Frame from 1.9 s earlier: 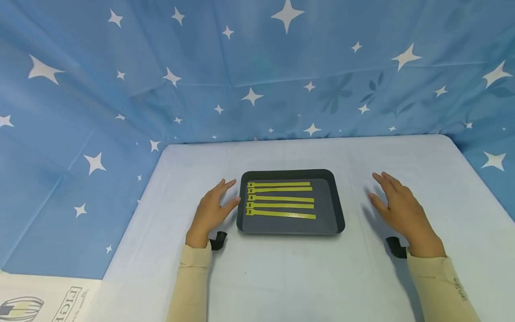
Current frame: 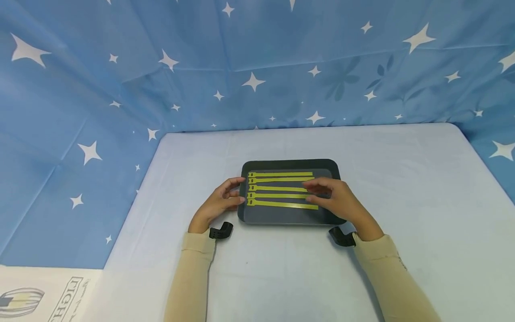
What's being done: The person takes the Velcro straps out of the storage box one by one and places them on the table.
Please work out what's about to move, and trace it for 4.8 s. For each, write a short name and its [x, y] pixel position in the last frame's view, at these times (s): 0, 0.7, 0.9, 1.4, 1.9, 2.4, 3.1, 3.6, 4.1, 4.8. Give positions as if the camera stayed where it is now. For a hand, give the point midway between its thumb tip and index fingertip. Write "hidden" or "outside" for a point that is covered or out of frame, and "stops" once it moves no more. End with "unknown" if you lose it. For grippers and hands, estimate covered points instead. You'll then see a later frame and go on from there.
yellow Velcro strap: [283, 205] [282, 204] [281, 204] [282, 205] [281, 209] [289, 196] [331, 156] [383, 189] [376, 193] [379, 194]
right hand: [310, 194] [297, 202] [296, 204] [295, 206] [297, 208] [304, 199] [341, 185] [373, 180] [364, 187] [364, 196]

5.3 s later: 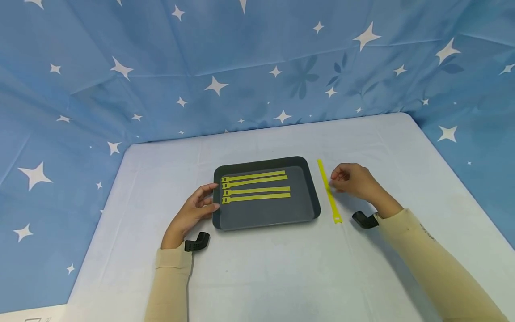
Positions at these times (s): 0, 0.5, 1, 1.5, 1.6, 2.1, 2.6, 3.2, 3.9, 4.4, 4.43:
yellow Velcro strap: [257, 198] [257, 198] [257, 198] [257, 198] [257, 198] [257, 198] [257, 198] [258, 205] [257, 196] [280, 162] [282, 161]
right hand: [336, 184] [327, 173] [310, 173] [295, 178] [292, 179] [283, 186] [276, 192] [276, 199] [280, 200] [296, 187] [298, 186]

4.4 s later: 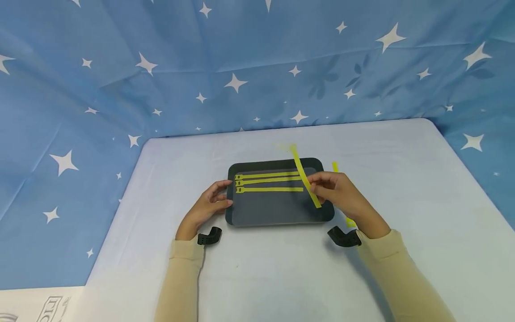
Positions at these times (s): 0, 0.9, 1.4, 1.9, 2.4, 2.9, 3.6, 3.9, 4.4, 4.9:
yellow Velcro strap: [298, 162] [364, 184] [368, 186] [366, 186] [365, 188] [366, 187] [355, 177] stops
right hand: [313, 187] [360, 173] [366, 175] [364, 177] [361, 181] [362, 181] [348, 164] [338, 162] [322, 160] [305, 163]

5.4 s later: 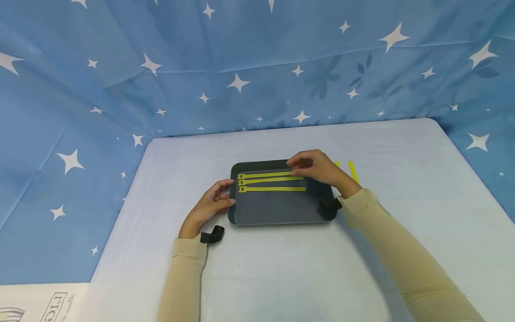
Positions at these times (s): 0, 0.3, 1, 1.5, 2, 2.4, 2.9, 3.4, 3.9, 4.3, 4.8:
yellow Velcro strap: [273, 189] [273, 189] [273, 189] [272, 189] [273, 190] [275, 183] [294, 166] [330, 166] [360, 161] [373, 165] [380, 170]
right hand: [294, 169] [288, 172] [282, 183] [281, 188] [283, 190] [284, 184] [300, 168] [332, 161] [361, 160] [374, 162] [385, 168]

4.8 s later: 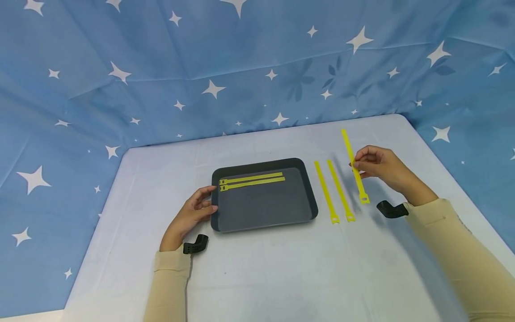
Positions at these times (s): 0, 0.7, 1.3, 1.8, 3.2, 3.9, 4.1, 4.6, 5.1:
yellow Velcro strap: [355, 167] [354, 180] [352, 186] [352, 188] [320, 180] stops
right hand: [359, 164] [358, 174] [356, 181] [356, 184] [336, 163] [315, 158] [309, 158] [292, 160] [280, 164]

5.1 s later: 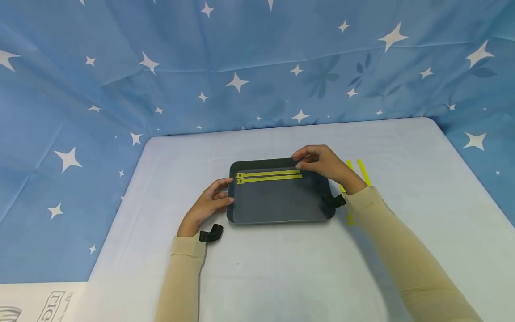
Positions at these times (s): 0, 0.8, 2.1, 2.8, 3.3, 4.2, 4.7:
yellow Velcro strap: [270, 178] [270, 178] [275, 181] [302, 171] [324, 170] [350, 174] [364, 171]
right hand: [300, 162] [286, 172] [288, 179] [306, 160] [324, 161] [353, 157] [368, 163]

